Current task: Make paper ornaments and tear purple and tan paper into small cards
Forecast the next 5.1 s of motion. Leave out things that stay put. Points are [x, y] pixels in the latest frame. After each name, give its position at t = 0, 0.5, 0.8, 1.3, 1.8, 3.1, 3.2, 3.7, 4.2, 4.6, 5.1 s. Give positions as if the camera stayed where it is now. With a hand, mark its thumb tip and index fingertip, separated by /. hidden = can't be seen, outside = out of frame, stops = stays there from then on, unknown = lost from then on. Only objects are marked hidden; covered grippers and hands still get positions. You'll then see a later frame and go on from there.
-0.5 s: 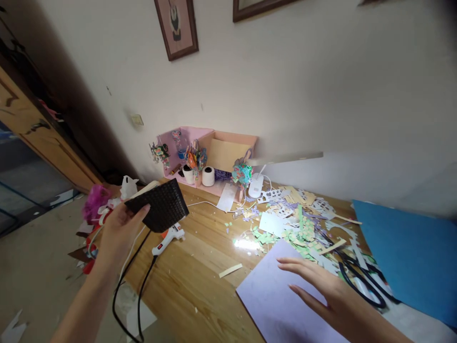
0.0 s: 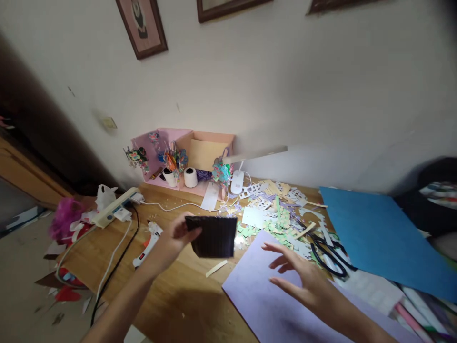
black bubble mailer: [213, 236] [268, 266] [300, 280] [279, 251] [257, 256] [214, 182] [214, 182] [216, 178] [218, 173] stops
white adhesive dot sheet: [211, 196] [211, 196] [209, 193] [210, 247] [235, 278] [235, 278] [235, 278] [235, 278] [255, 275] [265, 273] [305, 294]
right hand: [271, 276]/[262, 249] [287, 275]/[287, 286] [318, 302]/[314, 309] [295, 268]/[295, 276] [282, 268]/[278, 272] [301, 297]/[291, 296] [300, 298]/[291, 298] [304, 304]/[295, 306] [270, 279]/[263, 262] [271, 275]/[273, 272] [329, 290]/[327, 290]

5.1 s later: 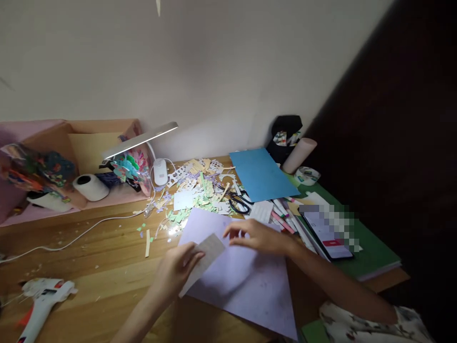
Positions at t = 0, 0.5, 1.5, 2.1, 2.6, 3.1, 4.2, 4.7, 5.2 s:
black bubble mailer: [121, 172] [121, 172] [121, 172] [121, 172] [114, 176] [113, 178] [125, 179] hidden hidden
white adhesive dot sheet: [203, 262] [184, 255] [180, 264] [141, 221] [123, 201] [123, 201] [123, 201] [121, 199] [110, 205]
white adhesive dot sheet: [261, 212] [264, 211] [194, 266] [151, 227] [123, 202] [123, 202] [123, 202] [122, 200] [111, 205]
left hand: [203, 254]/[197, 264] [186, 242]/[191, 243] [202, 258]/[204, 248] unknown
right hand: [234, 236]/[234, 235] [266, 204]/[271, 205] [222, 236]/[223, 226] [224, 240]/[223, 241] [223, 239]/[221, 242] [222, 239]/[219, 243] [221, 240]/[220, 249] [220, 242]/[220, 250] [219, 243]/[219, 253]

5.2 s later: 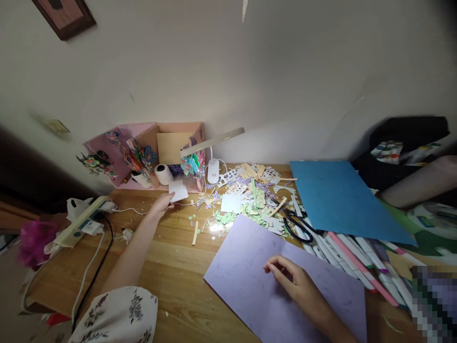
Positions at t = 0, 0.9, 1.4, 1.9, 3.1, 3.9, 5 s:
white adhesive dot sheet: [178, 191] [182, 180] [184, 183] [186, 187] [186, 187] [183, 189] [251, 196]
white adhesive dot sheet: [179, 192] [183, 181] [185, 185] [187, 189] [187, 189] [183, 192] [254, 206]
large purple paper sheet: [278, 281] [278, 281] [278, 281] [284, 295] [249, 271] [268, 271] hidden
left hand: [177, 191]/[176, 191] [189, 181]/[187, 182] unknown
right hand: [269, 263]/[266, 273] [265, 270]/[263, 281] [265, 271]/[263, 282] [302, 258]/[301, 251] [265, 263]/[270, 248] [287, 269]/[283, 249] unknown

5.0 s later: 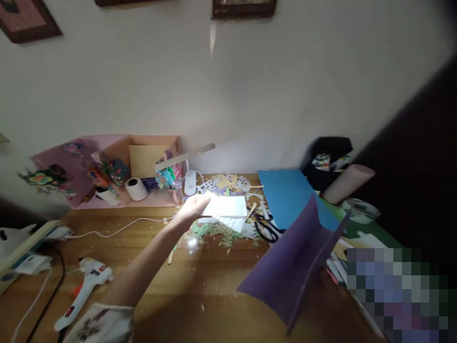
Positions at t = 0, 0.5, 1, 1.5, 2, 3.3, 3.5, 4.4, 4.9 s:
white adhesive dot sheet: [225, 206] [292, 199] stops
white adhesive dot sheet: [228, 215] [293, 201] stops
large purple paper sheet: hidden hidden [239, 259] [240, 280] [239, 282] [246, 293] [247, 300] [243, 286] [243, 271]

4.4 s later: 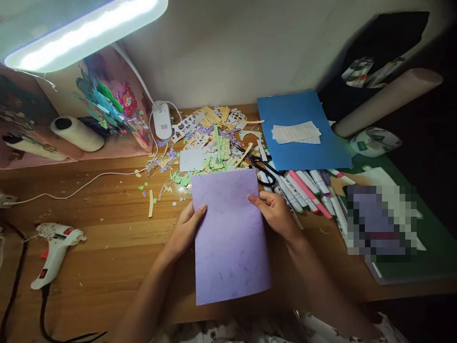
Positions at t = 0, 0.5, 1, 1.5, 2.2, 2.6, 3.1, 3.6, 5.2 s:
large purple paper sheet: [229, 234] [230, 220] [224, 211] [232, 201] [221, 192] [216, 186] [203, 181] [215, 207] [266, 306]
left hand: [207, 205]/[211, 200] [216, 215]/[214, 223] [210, 210]/[209, 217] [214, 214]/[218, 219] [204, 207]/[207, 214] [198, 202]/[198, 212] [194, 199]/[195, 206] [266, 315]/[257, 313] [256, 290]/[256, 297]
right hand: [249, 196]/[262, 209] [251, 193]/[256, 203] [245, 198]/[253, 210] [250, 194]/[247, 191] [244, 201]/[254, 213] [240, 204]/[245, 217] [238, 203]/[243, 216] [276, 206]/[291, 226] [352, 307]/[370, 331]

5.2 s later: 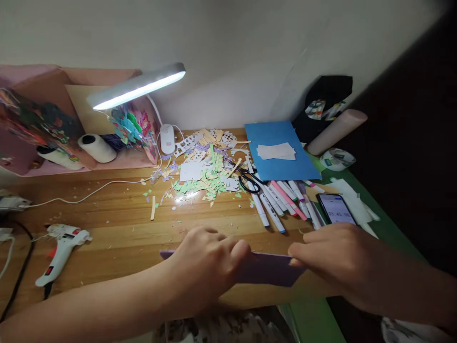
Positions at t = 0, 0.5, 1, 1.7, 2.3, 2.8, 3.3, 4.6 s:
large purple paper sheet: [246, 268] [238, 265] [232, 263] [238, 284] [220, 278] [216, 257] [232, 264] [228, 270]

